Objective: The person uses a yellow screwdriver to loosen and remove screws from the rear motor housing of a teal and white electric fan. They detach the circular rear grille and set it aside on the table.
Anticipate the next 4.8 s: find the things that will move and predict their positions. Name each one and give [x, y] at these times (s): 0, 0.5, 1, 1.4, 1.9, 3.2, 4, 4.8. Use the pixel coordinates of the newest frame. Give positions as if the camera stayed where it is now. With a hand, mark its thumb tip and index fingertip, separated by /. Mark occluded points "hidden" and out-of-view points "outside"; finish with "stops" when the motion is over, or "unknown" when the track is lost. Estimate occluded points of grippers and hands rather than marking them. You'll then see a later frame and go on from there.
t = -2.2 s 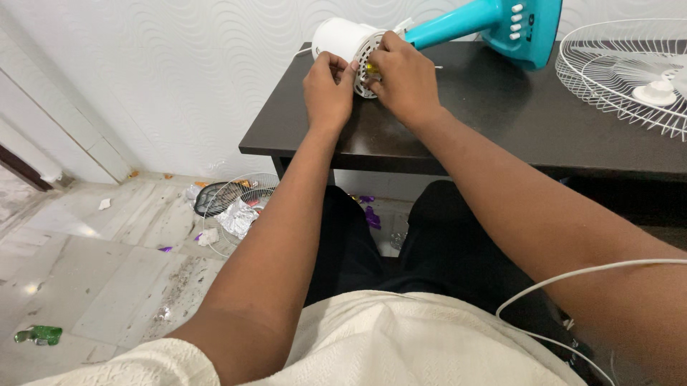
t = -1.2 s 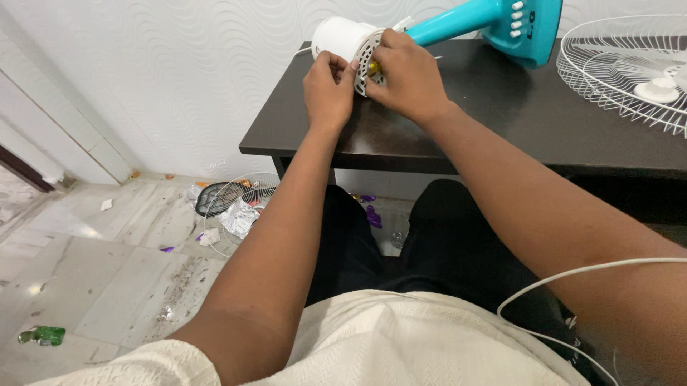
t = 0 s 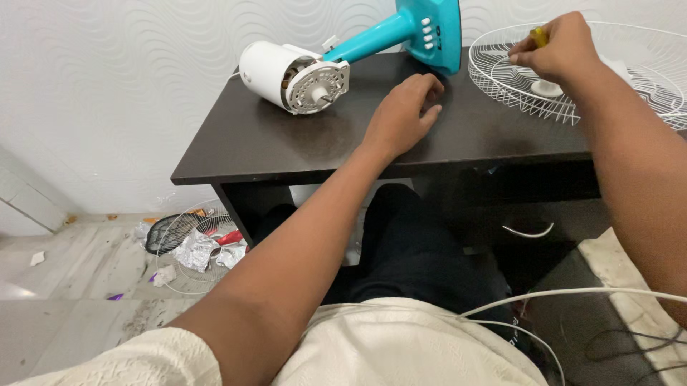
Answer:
yellow screwdriver: [539, 38] [505, 64] [505, 69] [488, 24] [351, 83] [423, 60] hidden [345, 95]
white circular plastic motor grille: [318, 89] [318, 89] [318, 89] [318, 89] [314, 92] [410, 109] stops
left hand: [439, 108]/[439, 91] [440, 115]/[439, 98] [438, 116]/[437, 100] [392, 88]/[391, 82] [294, 96]/[287, 100] [290, 73]/[238, 49] [277, 73]/[233, 72] [286, 96]/[259, 66]
right hand: [511, 57]/[517, 52] [498, 85]/[508, 67] [500, 89]/[509, 74] [466, 41]/[469, 35] [335, 85]/[331, 80] [410, 70]/[412, 62] [332, 74]/[340, 98] [319, 89]/[338, 83]

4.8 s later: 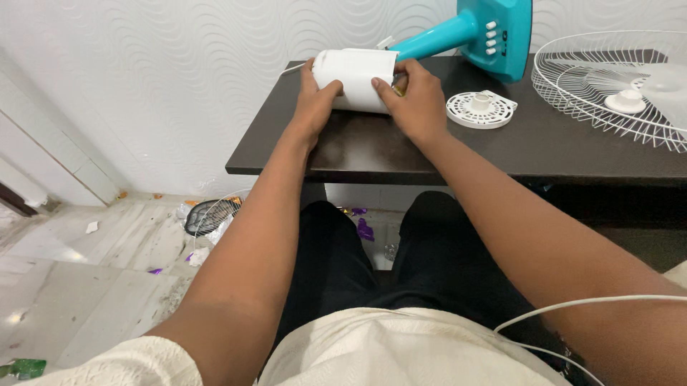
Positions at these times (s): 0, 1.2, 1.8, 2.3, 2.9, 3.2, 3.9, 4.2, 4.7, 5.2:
yellow screwdriver: [398, 90] [424, 76] [422, 74] [425, 75] [427, 76] [410, 79] [399, 89] [404, 87] [398, 93] [395, 96]
left hand: [339, 87]/[314, 55] [362, 93]/[324, 57] [355, 89]/[324, 55] [363, 94]/[327, 57] [365, 99]/[328, 60] [369, 116]/[334, 54] [369, 113]/[338, 53] [366, 99]/[333, 57] stops
right hand: [374, 82]/[392, 77] [405, 62]/[409, 69] [406, 61]/[410, 66] [407, 63]/[409, 71] [411, 64]/[415, 66] [384, 79]/[394, 68] [371, 95]/[385, 77] [370, 95]/[430, 35] [368, 95]/[416, 59] [368, 98]/[417, 64]

